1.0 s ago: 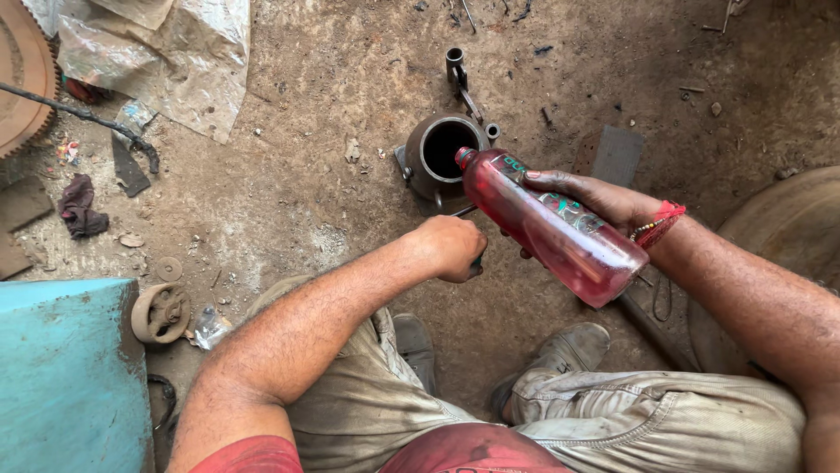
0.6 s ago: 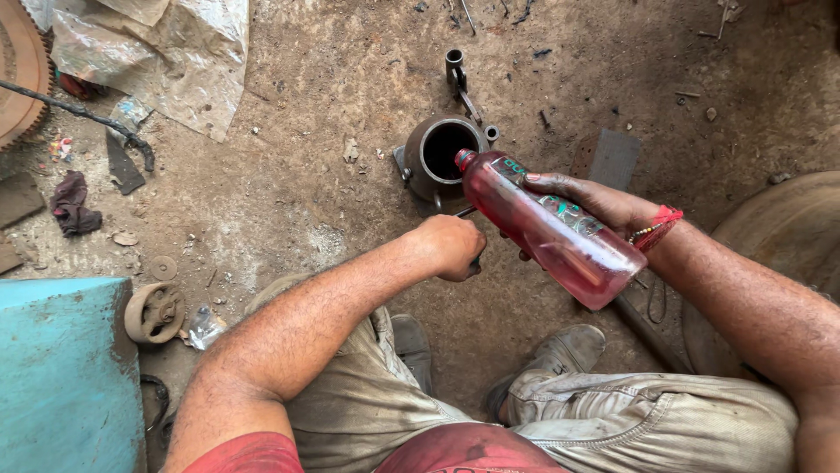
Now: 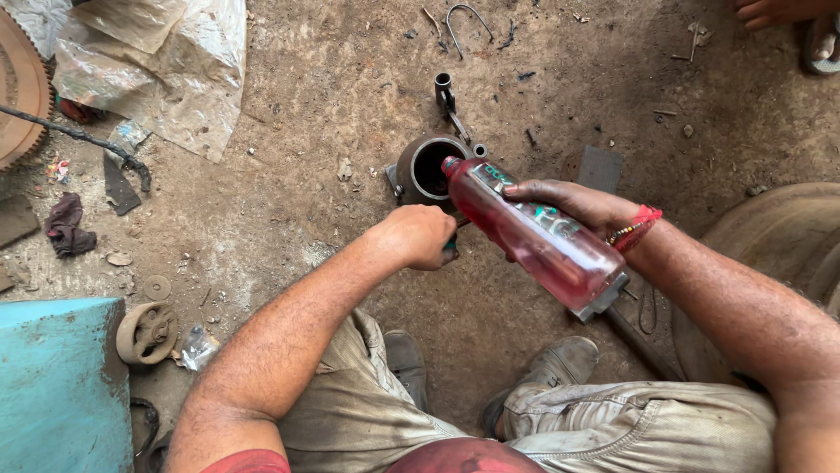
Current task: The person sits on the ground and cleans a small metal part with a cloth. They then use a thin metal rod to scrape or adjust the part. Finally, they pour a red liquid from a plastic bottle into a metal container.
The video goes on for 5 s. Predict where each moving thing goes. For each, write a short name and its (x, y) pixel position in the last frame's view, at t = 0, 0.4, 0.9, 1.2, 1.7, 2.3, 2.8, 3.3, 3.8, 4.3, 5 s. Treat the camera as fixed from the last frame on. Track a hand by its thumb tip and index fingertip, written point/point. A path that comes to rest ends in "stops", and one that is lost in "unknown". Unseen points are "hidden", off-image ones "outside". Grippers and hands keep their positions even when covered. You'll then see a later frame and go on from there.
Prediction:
plastic bottle of red liquid: (535, 234) (530, 219) stops
right hand: (512, 190)/(503, 215) (503, 174)/(490, 201) (501, 171)/(490, 204) (503, 170)/(495, 197) (504, 168)/(487, 193) (507, 166)/(485, 194) (506, 168)/(493, 195) (507, 169)/(494, 201) (505, 169)/(486, 197) stops

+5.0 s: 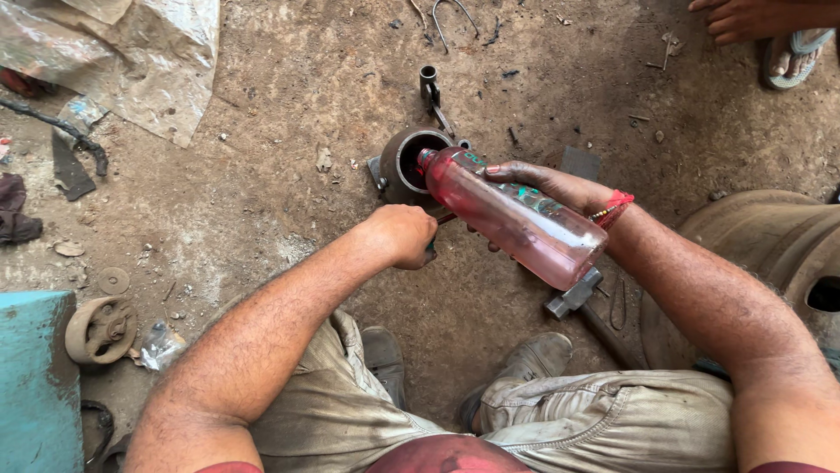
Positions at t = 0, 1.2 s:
right hand: (493, 169)/(472, 193) (504, 202)/(487, 194)

